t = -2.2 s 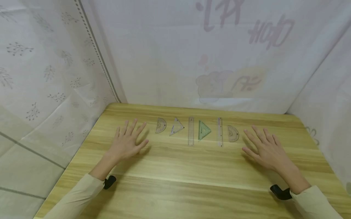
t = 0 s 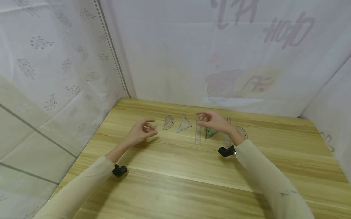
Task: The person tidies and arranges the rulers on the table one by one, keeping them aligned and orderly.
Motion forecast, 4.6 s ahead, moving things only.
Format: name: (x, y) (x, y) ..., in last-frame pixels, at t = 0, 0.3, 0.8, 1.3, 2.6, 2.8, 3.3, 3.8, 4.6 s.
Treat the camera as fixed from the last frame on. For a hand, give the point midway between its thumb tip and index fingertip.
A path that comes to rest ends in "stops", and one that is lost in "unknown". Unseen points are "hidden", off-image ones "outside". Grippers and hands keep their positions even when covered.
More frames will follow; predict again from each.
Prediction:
left hand: (151, 127) (152, 127) (152, 127) (155, 127) (159, 126) stops
right hand: (193, 119) (187, 119) (181, 120) (174, 119) (165, 117) stops

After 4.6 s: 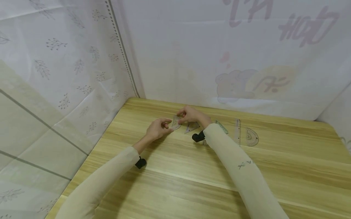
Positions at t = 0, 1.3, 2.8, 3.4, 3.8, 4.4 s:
clear plastic protractor: (177, 123) (174, 124) (175, 124) (176, 127) (180, 132) (181, 135)
left hand: (167, 126) (167, 127) (167, 131) (168, 135) (170, 141) (171, 144)
right hand: (172, 120) (170, 119) (172, 120) (174, 122) (177, 126) (179, 130)

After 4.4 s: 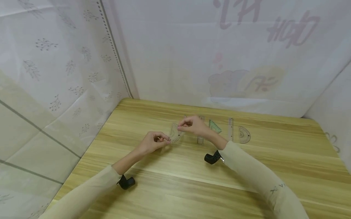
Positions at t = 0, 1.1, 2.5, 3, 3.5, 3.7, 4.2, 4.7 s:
clear plastic protractor: (175, 134) (165, 137) (162, 146) (161, 148) (159, 150) stops
left hand: (165, 143) (154, 146) (150, 154) (150, 155) (148, 156) (147, 157) (146, 156) (148, 153)
right hand: (173, 130) (163, 133) (160, 142) (160, 144) (158, 144) (158, 144) (157, 145) (162, 141)

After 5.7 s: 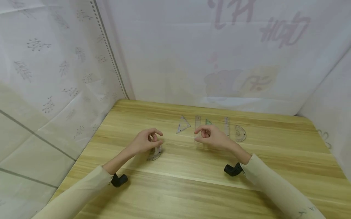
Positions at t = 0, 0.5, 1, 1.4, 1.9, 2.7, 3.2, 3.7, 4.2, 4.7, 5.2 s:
left hand: (157, 140) (164, 133) (168, 130) (169, 129) (171, 128) (172, 131) stops
right hand: (191, 138) (195, 131) (193, 126) (189, 123) (186, 122) (183, 121) (182, 120) (180, 120) stops

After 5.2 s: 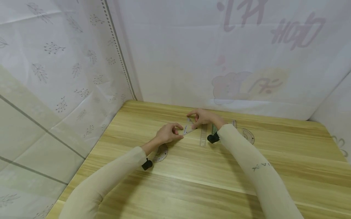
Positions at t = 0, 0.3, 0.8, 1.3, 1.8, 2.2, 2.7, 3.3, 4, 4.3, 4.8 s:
clear triangular set square: (189, 127) (189, 127) (189, 127) (189, 127) (189, 126) (188, 126) (188, 125) (189, 126) (191, 128) (192, 129) (194, 133)
left hand: (179, 134) (179, 134) (179, 134) (179, 134) (178, 136) (177, 136) (177, 135) (176, 136) (178, 139) (180, 140) (181, 144)
right hand: (185, 122) (186, 122) (185, 123) (185, 123) (184, 121) (185, 123) (187, 123) (187, 123) (188, 125) (189, 126) (193, 130)

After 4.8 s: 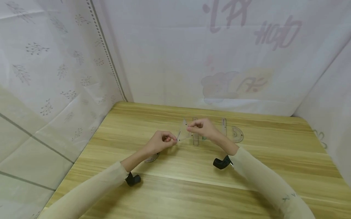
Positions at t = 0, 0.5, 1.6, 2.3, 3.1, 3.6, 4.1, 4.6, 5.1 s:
clear triangular set square: (184, 132) (184, 135) (184, 140) (181, 144) (177, 146) (176, 147) (175, 148) (173, 151) (171, 152)
left hand: (172, 143) (172, 145) (170, 152) (167, 156) (164, 159) (163, 159) (162, 161) (160, 164) (159, 165)
right hand: (183, 129) (185, 132) (184, 139) (181, 142) (176, 143) (175, 139) (173, 141) (171, 143) (169, 145)

